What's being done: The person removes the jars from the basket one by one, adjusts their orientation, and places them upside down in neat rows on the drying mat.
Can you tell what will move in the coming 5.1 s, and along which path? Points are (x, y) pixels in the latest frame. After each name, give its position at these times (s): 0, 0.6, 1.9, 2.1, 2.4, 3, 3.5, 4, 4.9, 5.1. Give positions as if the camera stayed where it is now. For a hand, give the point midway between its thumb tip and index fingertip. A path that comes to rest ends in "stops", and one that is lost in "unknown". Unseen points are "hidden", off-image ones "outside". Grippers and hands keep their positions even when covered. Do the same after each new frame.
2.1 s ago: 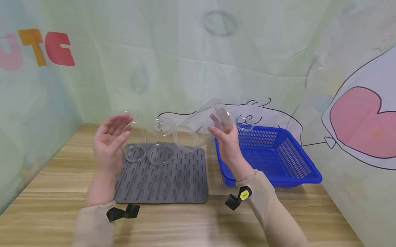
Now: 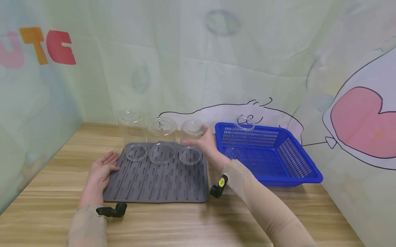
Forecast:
tall clear plastic jar: (239, 137) (239, 137) (239, 137) (239, 137) (239, 137) (240, 137) (240, 137) (242, 132) (241, 118) (227, 118)
right hand: (186, 132) (189, 133) (248, 116) (247, 121) (241, 127) (232, 133) (231, 133) (236, 126) (231, 108) (217, 110)

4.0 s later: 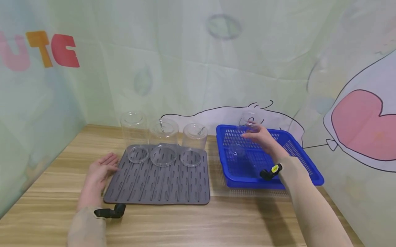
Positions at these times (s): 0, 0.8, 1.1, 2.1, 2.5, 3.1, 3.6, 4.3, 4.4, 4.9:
tall clear plastic jar: (243, 134) (241, 119) (227, 120) (203, 140) (202, 143) (198, 142) (187, 131) (193, 133) stops
left hand: (111, 159) (103, 129) (117, 125) (167, 139) (171, 142) (167, 141) (154, 136) (159, 139) stops
right hand: (236, 128) (231, 110) (218, 112) (182, 138) (182, 142) (181, 142) (219, 122) (211, 130) stops

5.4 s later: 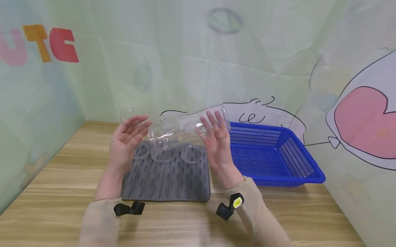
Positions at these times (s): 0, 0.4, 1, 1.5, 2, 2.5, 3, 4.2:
tall clear plastic jar: (190, 128) (180, 131) (159, 137) (138, 151) (130, 160) (124, 162) stops
left hand: (137, 125) (105, 127) (107, 139) (111, 148) (112, 154) (114, 152) unknown
right hand: (209, 119) (196, 115) (161, 122) (135, 137) (123, 145) (116, 147) (115, 147) (124, 143)

